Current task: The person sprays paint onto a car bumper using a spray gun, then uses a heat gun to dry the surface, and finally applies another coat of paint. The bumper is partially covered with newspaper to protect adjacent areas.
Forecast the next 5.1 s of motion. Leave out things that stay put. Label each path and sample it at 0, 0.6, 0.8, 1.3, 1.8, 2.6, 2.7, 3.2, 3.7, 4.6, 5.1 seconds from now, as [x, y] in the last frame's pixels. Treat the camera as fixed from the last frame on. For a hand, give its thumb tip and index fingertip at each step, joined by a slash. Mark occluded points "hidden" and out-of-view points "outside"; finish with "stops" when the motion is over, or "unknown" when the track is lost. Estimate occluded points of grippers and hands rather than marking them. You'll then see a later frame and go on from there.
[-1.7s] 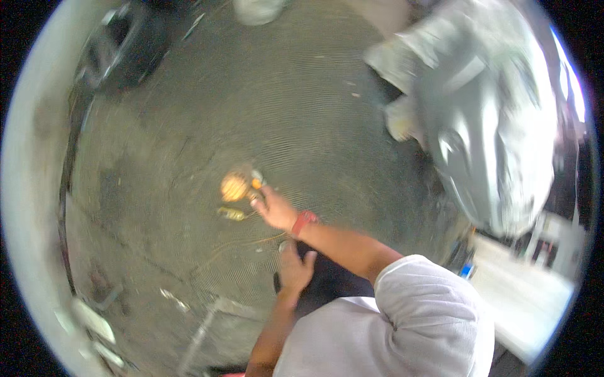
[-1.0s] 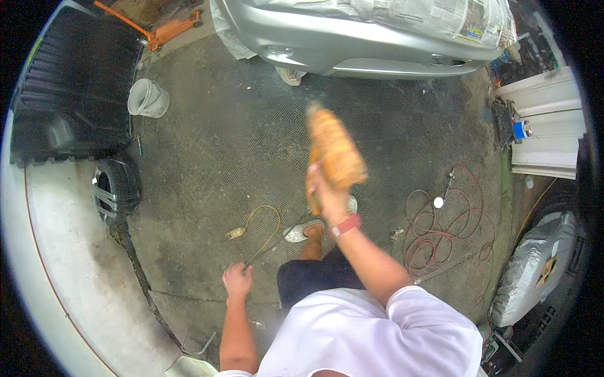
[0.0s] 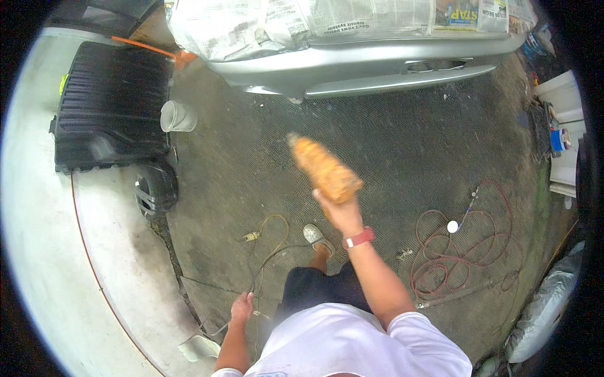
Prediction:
orange heat gun: [326, 170] [383, 135] [279, 135] [309, 146] [234, 132] [167, 82] [171, 99] [155, 93] [187, 122] [160, 87] [211, 149]
black power cord: [262, 266] [266, 256] [256, 255] [232, 250] [179, 218] hidden hidden hidden [147, 149] [142, 147] [148, 153]
left hand: [250, 294]/[246, 297] [254, 285]/[253, 289] [247, 285]/[247, 289] [223, 266]/[227, 271] [169, 240]/[174, 245] [152, 187]/[156, 192] [154, 184]/[158, 189] [150, 158]/[152, 165] [147, 157]/[148, 164] [148, 152]/[150, 159] [151, 152]/[154, 158]
right hand: [316, 192]/[329, 172] [356, 148]/[369, 142] [262, 163]/[280, 140] [289, 153]/[299, 151] [222, 140]/[228, 141] [170, 96]/[172, 84] [172, 109]/[179, 98] [152, 106]/[156, 99] [180, 126]/[185, 127] [155, 95]/[161, 94] [208, 137]/[211, 140]

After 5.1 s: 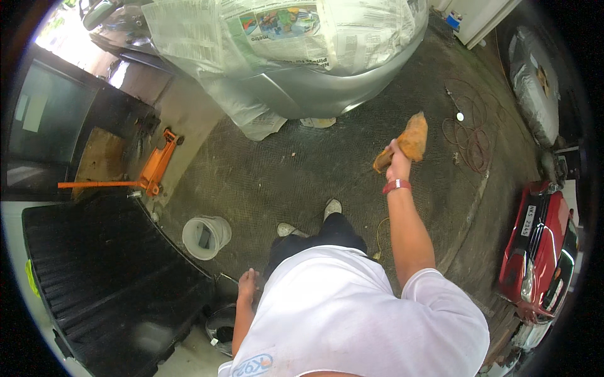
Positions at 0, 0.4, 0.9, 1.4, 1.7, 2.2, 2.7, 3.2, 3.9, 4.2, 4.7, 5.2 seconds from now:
orange heat gun: [412, 139] [309, 157] [343, 151] [307, 153] [299, 151] [305, 145] [288, 111] [441, 129] [386, 149] [421, 131] [448, 90] [442, 79]
black power cord: [244, 277] [258, 274] [270, 284] [263, 274] [261, 271] [252, 266] [246, 267] [321, 205] [311, 211] [318, 201] [359, 145] [350, 157]
left hand: [253, 269]/[259, 274] [254, 289]/[261, 293] [265, 297]/[271, 302] [260, 291]/[266, 296] [256, 288]/[262, 292] [246, 281]/[253, 284] [245, 281]/[251, 284] [267, 260]/[267, 265] [301, 236]/[296, 244] [306, 214]/[303, 224] [347, 149]/[343, 156] [345, 161]/[343, 168]
right hand: [394, 139]/[395, 141] [304, 173]/[312, 162] [334, 164]/[340, 161] [299, 169]/[304, 162] [294, 169]/[300, 159] [291, 163]/[301, 156] [279, 126]/[280, 128] [428, 132]/[423, 135] [386, 159]/[385, 157] [411, 138]/[411, 136] [446, 100]/[446, 99] [453, 92]/[446, 87]

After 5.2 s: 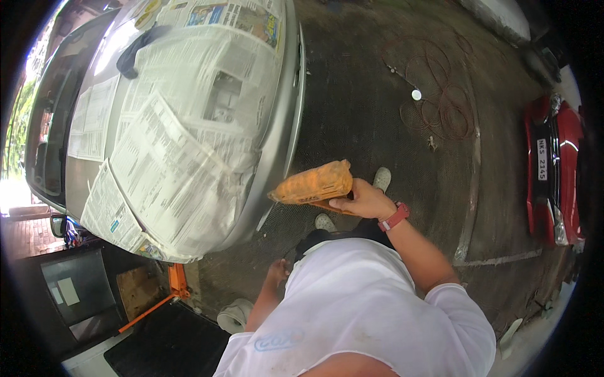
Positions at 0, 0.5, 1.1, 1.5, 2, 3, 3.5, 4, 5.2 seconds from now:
orange heat gun: [314, 184] [345, 66] outside outside [352, 68] [333, 59] [324, 154] [334, 120] [337, 47]
black power cord: [291, 251] hidden hidden hidden hidden [412, 144] [448, 203] [434, 194] [420, 130]
left hand: [285, 261]/[289, 263] [325, 225]/[327, 232] [338, 189]/[341, 198] [332, 152]/[335, 160] [383, 164]/[383, 175] [429, 150]/[429, 161] [470, 200]/[470, 200] [451, 191]/[451, 190] [438, 141]/[441, 150]
right hand: [332, 200]/[329, 183] [358, 83]/[353, 78] [341, 7]/[339, 10] outside [364, 68]/[353, 64] [346, 68]/[338, 62] [344, 160]/[331, 155] [355, 131]/[342, 121] [347, 44]/[339, 42]

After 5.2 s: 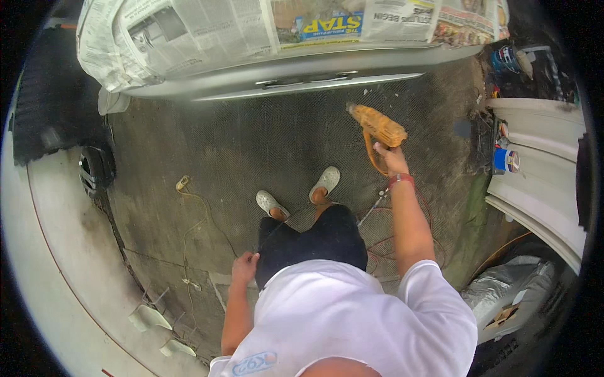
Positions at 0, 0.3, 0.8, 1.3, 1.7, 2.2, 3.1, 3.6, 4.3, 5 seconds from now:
orange heat gun: [378, 126] [435, 131] [284, 130] [170, 122] [194, 131] [145, 127] [346, 156] [385, 143] [500, 114] [521, 83]
black power cord: [274, 232] [285, 228] [243, 233] [237, 245] [233, 235] [236, 239] [241, 238] [270, 192] [358, 152] hidden
left hand: [257, 253]/[253, 254] [270, 245]/[266, 246] [234, 254]/[235, 256] [232, 267]/[238, 269] [230, 256]/[236, 258] [231, 260]/[237, 262] [232, 254]/[235, 256] [254, 214]/[252, 218] [339, 153]/[328, 159] [385, 119]/[373, 124]
right hand: [382, 140]/[388, 130] [416, 127]/[418, 129] [282, 144]/[292, 133] [170, 137]/[175, 123] [190, 146]/[197, 133] [151, 141]/[153, 126] [331, 162]/[343, 160] [386, 160]/[386, 153] [494, 126]/[491, 118] [523, 94]/[518, 92]

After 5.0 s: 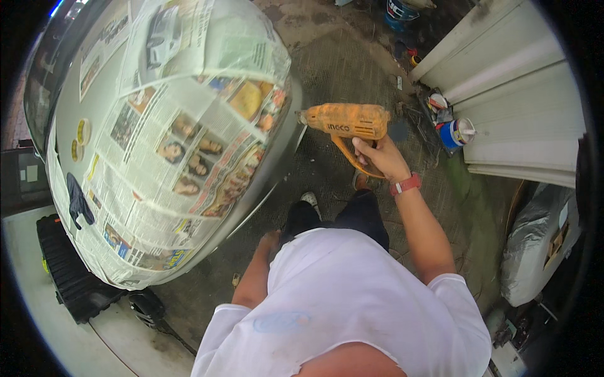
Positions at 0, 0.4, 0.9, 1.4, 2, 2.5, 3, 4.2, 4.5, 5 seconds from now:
orange heat gun: [346, 121] [340, 37] [336, 42] [355, 124] [332, 71] [339, 167] [343, 119] [354, 128] [331, 170] [381, 105]
black power cord: hidden hidden [354, 221] [373, 229] [388, 211] [406, 204] [411, 205] [398, 231] stops
left hand: [280, 231]/[279, 235] [306, 236]/[304, 243] [358, 236]/[360, 242] [382, 249]/[383, 254] [399, 217]/[394, 223] [424, 208]/[411, 212] [429, 210]/[416, 214] [426, 212]/[412, 216] [424, 212]/[411, 217] [413, 229]/[411, 232]
right hand: [352, 140]/[353, 134] [346, 45]/[342, 53] [335, 52]/[338, 53] [369, 127]/[360, 121] [330, 84]/[332, 84] [349, 162]/[339, 155] [341, 130]/[340, 125] [354, 146]/[352, 139] [346, 181]/[340, 173] [370, 125]/[368, 122]

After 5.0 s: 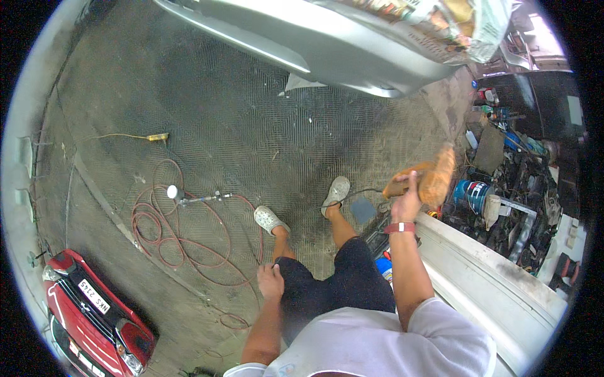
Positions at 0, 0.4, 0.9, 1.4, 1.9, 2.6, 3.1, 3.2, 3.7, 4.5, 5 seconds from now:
orange heat gun: [435, 179] [345, 118] [496, 115] [479, 119] [419, 151] [471, 139] [477, 123] [469, 125] [423, 127] [373, 161] [468, 156]
black power cord: [263, 245] [256, 246] [264, 230] [307, 217] [313, 217] [299, 211] [301, 196] [305, 201] [311, 215] [296, 236] [239, 244]
left hand: [277, 267]/[273, 266] [257, 266]/[253, 266] [287, 249]/[281, 246] [295, 239]/[287, 236] [290, 248]/[283, 244] [294, 233]/[276, 232] [299, 230]/[281, 230] [305, 229]/[287, 229] [306, 235]/[289, 232] [283, 267]/[272, 265] [258, 271]/[253, 267]
right hand: [411, 170]/[408, 169] [348, 155]/[345, 139] [493, 126]/[487, 124] [477, 117]/[473, 115] [426, 162]/[424, 156] [470, 158]/[473, 142] [474, 121]/[466, 120] [466, 125]/[458, 124] [421, 133]/[416, 135] [380, 177]/[377, 166] [448, 152]/[447, 154]

